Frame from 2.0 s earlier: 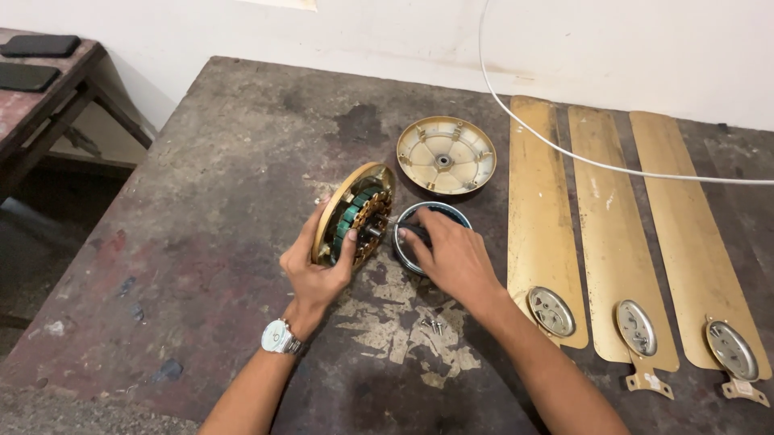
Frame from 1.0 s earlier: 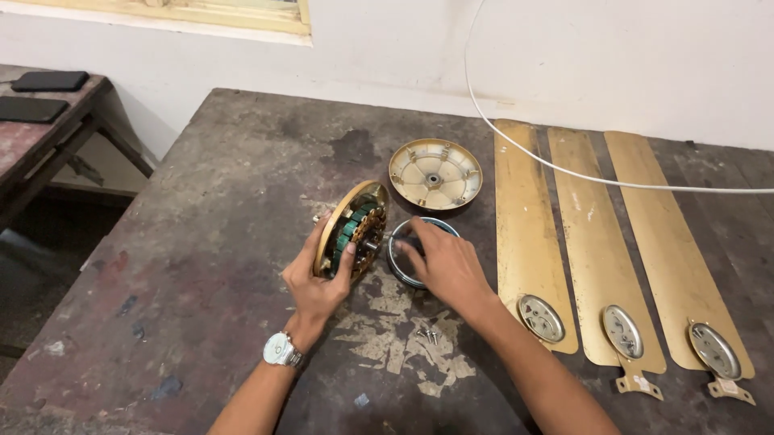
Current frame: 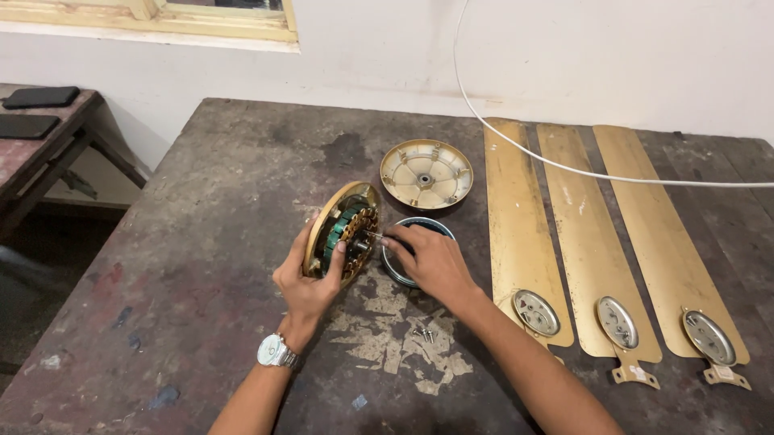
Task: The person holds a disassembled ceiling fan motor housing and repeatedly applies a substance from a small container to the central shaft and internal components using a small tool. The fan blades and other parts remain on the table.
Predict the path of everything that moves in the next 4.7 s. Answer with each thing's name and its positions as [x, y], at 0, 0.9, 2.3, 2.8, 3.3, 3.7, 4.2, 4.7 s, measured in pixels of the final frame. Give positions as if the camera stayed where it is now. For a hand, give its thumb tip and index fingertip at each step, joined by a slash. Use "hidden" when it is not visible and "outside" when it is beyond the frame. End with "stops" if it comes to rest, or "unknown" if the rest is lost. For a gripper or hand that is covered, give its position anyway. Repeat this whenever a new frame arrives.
right hand: [385, 244]/[390, 232] [386, 248]/[395, 228] [387, 249]/[394, 228] [382, 249]/[396, 259] [390, 244]/[398, 227] [387, 248]/[396, 225] [388, 246]/[398, 229] [386, 244]/[396, 234]

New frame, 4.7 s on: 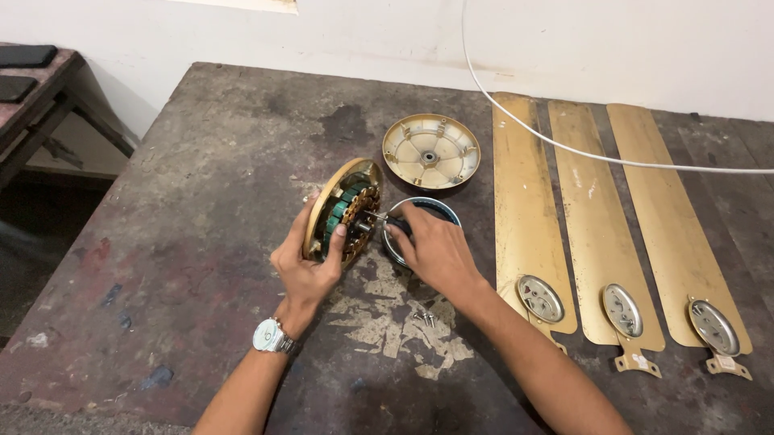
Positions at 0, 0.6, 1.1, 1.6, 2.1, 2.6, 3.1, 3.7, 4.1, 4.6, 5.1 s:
small black-handled screwdriver: [392, 221] [388, 224] [392, 222] [392, 222] [391, 227] [407, 243] [390, 237] [389, 234] [384, 230] stops
right hand: [390, 227]/[399, 216] [389, 224]/[395, 211] [389, 227]/[400, 213] [390, 230]/[403, 212] [395, 229]/[405, 221] [409, 246]/[418, 236] [395, 238]/[397, 234] [384, 238]/[392, 225] [386, 237]/[390, 228] [386, 236]/[395, 223] [387, 232]/[392, 220]

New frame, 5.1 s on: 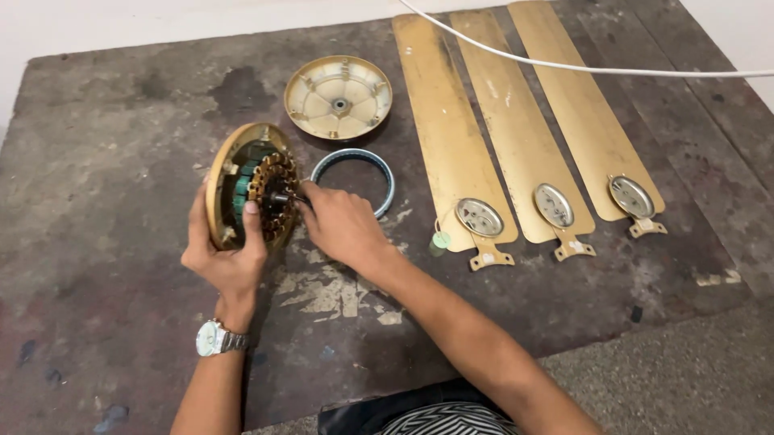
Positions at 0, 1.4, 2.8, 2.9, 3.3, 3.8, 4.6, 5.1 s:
right hand: [302, 205]/[305, 191] [303, 199]/[310, 186] [307, 205]/[312, 187] [305, 202]/[316, 197] [304, 200]/[313, 190] [312, 198]/[326, 194] [308, 201]/[320, 192] [307, 203]/[316, 189]

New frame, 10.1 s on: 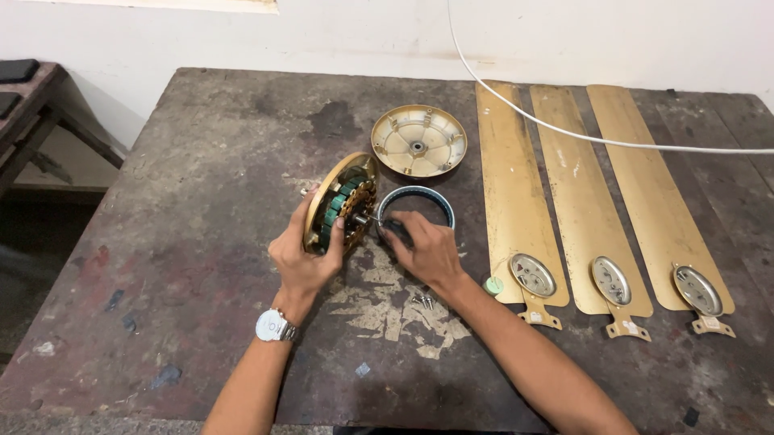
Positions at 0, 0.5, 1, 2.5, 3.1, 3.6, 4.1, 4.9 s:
small black-handled screwdriver: [386, 222] [383, 224] [384, 224] [392, 228] [396, 246] [392, 240] [368, 228] [373, 230]
left hand: [338, 219]/[311, 187] [337, 219]/[309, 187] [337, 219]/[311, 188] [335, 218]/[305, 190] [322, 213]/[291, 188] [323, 213]/[291, 189] [330, 213]/[300, 186] [333, 215]/[303, 183]
right hand: [385, 233]/[394, 214] [382, 231]/[393, 217] [383, 232]/[391, 218] [389, 226]/[395, 220] [394, 238]/[401, 238] [386, 237]/[394, 231] [383, 247]/[368, 222] [369, 232]/[367, 227]

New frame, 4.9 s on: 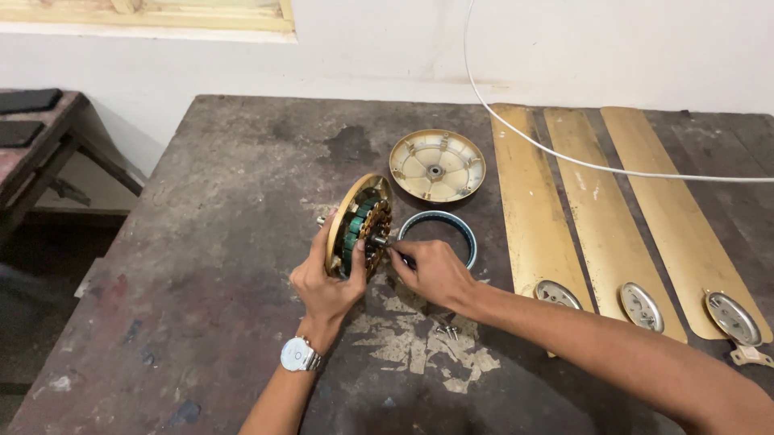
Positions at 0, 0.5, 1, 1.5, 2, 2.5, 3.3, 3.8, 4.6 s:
right hand: [393, 256]/[390, 251] [395, 252]/[395, 255] [390, 261]/[395, 252] [403, 262]/[397, 245] [395, 255]/[395, 251] [399, 264]/[400, 247] [395, 262]/[403, 240] [400, 263]/[407, 243] [391, 257]/[391, 256]

